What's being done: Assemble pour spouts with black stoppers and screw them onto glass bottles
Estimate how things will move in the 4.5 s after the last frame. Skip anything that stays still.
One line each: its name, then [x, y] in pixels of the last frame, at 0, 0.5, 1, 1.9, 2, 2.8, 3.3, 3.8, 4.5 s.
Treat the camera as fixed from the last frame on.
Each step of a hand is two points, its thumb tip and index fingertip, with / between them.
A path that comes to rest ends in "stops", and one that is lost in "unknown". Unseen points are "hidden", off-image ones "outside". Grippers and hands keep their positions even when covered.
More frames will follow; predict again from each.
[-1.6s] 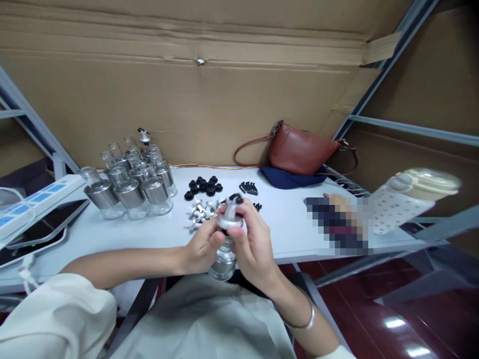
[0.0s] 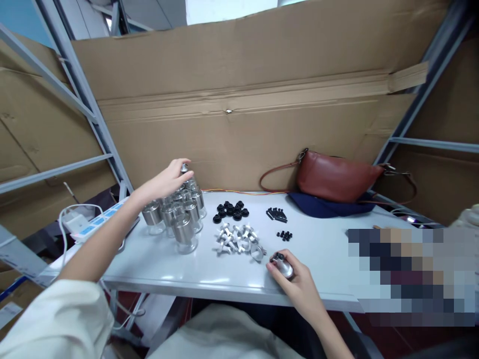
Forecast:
glass bottle with steel sleeve: [185, 229] [185, 229] [185, 229] [185, 231] [184, 228] [187, 218] stops
silver pour spout: [283, 266] [280, 271] [278, 272] hidden hidden [181, 263] stops
glass bottle with steel sleeve: [186, 181] [186, 181] [186, 181] [186, 181] [186, 181] [186, 181] [182, 173] [153, 209] [170, 220]
silver pour spout with black lever: [184, 169] [184, 169] [184, 169] [184, 169] [184, 169] [184, 169] [176, 154] [134, 172] [161, 193]
left hand: [193, 172]/[190, 164] [200, 191]/[197, 175] [200, 189]/[201, 169] [188, 215]/[192, 194] [186, 213]/[194, 192] [181, 169]/[177, 161] [179, 142]/[177, 140] [129, 156]/[133, 165] [159, 190]/[163, 183]
right hand: [268, 262]/[272, 268] [266, 266]/[272, 272] [264, 266]/[270, 273] [176, 268]/[169, 264] [178, 266]/[172, 255] [182, 269]/[175, 258] [185, 267]/[180, 272] [183, 268]/[176, 259] [182, 268]/[175, 269]

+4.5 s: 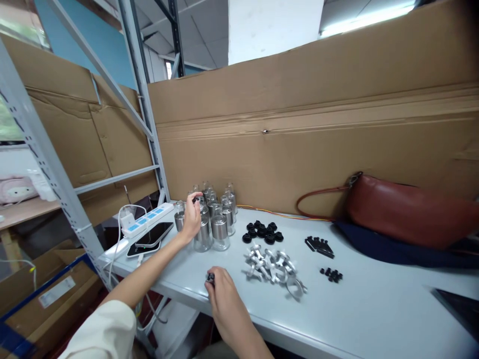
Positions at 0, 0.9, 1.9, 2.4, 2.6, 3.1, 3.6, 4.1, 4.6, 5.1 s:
silver pour spout: [211, 279] [211, 279] [210, 279] [210, 280] [209, 280] [209, 279] [209, 281] [208, 281] [282, 282] [331, 288]
black spout lever: hidden hidden hidden hidden hidden hidden hidden hidden [284, 278] [334, 281]
glass bottle with steel sleeve: [182, 221] [182, 221] [182, 221] [182, 221] [182, 221] [182, 221] [192, 220] stops
left hand: [197, 200]/[200, 194] [223, 186]/[221, 185] [201, 199]/[204, 198] [203, 201]/[207, 198] [197, 183]/[199, 184] [184, 192]/[189, 198] [194, 202]/[191, 197] [210, 225]/[192, 199] unknown
right hand: [210, 282]/[204, 281] [210, 285]/[208, 290] [210, 284]/[209, 292] [209, 284]/[205, 289] [208, 284]/[205, 288] [208, 283]/[206, 292] [207, 284]/[205, 291] [206, 284]/[203, 288] [280, 285]/[281, 273] [332, 285]/[334, 269]

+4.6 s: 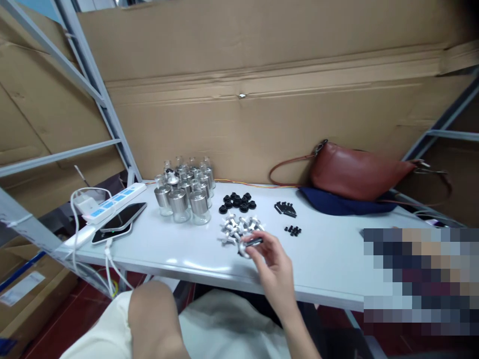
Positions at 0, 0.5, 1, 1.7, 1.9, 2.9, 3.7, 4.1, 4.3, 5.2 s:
silver pour spout: [252, 244] [292, 242] [286, 245] [287, 251] [287, 251] [282, 248] [288, 261] [284, 258] [280, 253] [278, 242]
black spout lever: [254, 241] [295, 237] [281, 239] hidden hidden [282, 239] [291, 240] [296, 240] [300, 217] [304, 214]
small black spout cap: hidden hidden hidden hidden hidden hidden hidden [294, 247] [286, 242] [280, 234]
right hand: [250, 247]/[251, 237] [293, 240]/[295, 227] [285, 240]/[283, 235] [293, 242]/[287, 240] [293, 243]/[289, 239] [289, 246]/[284, 238] [307, 246]/[293, 248] [307, 238]/[299, 235] [306, 217]/[311, 220] [308, 219]/[299, 214]

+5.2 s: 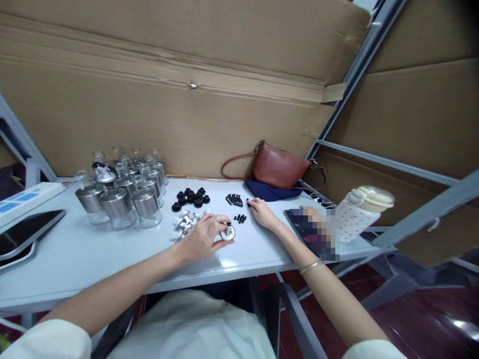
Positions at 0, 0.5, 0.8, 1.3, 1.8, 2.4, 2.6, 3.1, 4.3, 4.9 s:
silver pour spout: [228, 232] [227, 226] [236, 238] [240, 244] [230, 224] [230, 225] [230, 225] [231, 226] [232, 227] [232, 234]
small black spout cap: [229, 224] [231, 213] [237, 214] [245, 216] [252, 217] [248, 221] [246, 222] [241, 229] [246, 224] hidden
left hand: [233, 241]/[227, 232] [229, 234]/[230, 229] [233, 248]/[238, 248] [234, 253]/[241, 254] [227, 236]/[234, 232] [229, 237]/[234, 232] [229, 237]/[234, 232] [230, 238]/[234, 232] [232, 241]/[234, 235] [233, 244]/[235, 233]
right hand: [251, 207]/[245, 204] [251, 215]/[244, 209] [250, 241]/[239, 231] [251, 227]/[258, 245] [254, 217]/[251, 220] [250, 220]/[248, 222] [249, 223]/[246, 225] [244, 227]/[244, 228] [249, 225]/[245, 225] [238, 234]/[233, 225]

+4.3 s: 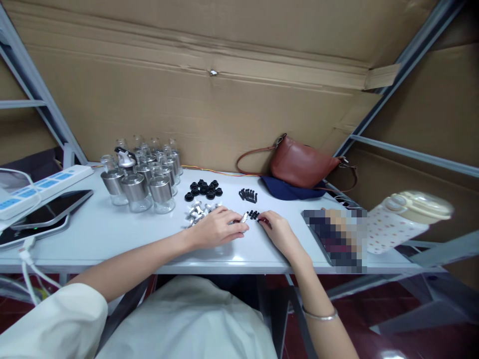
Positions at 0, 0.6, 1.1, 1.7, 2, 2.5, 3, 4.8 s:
silver pour spout: [243, 220] [244, 228] [245, 223] [246, 236] [246, 242] [267, 236] [320, 207] [233, 229]
black ribbed stopper: hidden [236, 229] [238, 221] [240, 234] [240, 241] [259, 234] [220, 167] hidden
left hand: [243, 234]/[246, 229] [244, 238]/[247, 227] [241, 230]/[244, 217] [242, 232]/[233, 233] [242, 233]/[233, 238] [260, 220]/[239, 233] [220, 171]/[220, 170] unknown
right hand: [262, 221]/[257, 220] [250, 229]/[245, 219] [252, 224]/[248, 225] [246, 235]/[246, 247] [251, 242]/[244, 253] [270, 241]/[261, 237] [324, 208]/[316, 221] [244, 228]/[238, 227]

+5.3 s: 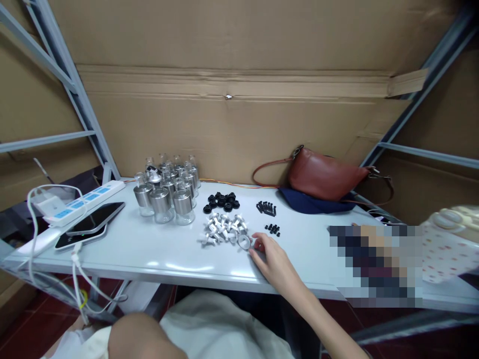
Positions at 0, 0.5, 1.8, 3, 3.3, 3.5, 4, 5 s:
glass bottle with steel sleeve: [162, 203] [162, 203] [255, 271] [261, 265] [262, 266] [262, 267] [202, 230] [167, 203]
silver pour spout with black lever: [154, 176] [154, 176] [260, 232] [268, 230] [277, 234] [283, 228] [302, 235] [276, 249]
right hand: [254, 249]/[251, 241] [255, 258]/[251, 247] [275, 265]/[274, 240] [269, 239]/[262, 224] [274, 239]/[272, 230] [288, 221]/[276, 219] [308, 227]/[299, 229] [279, 241]/[274, 233]

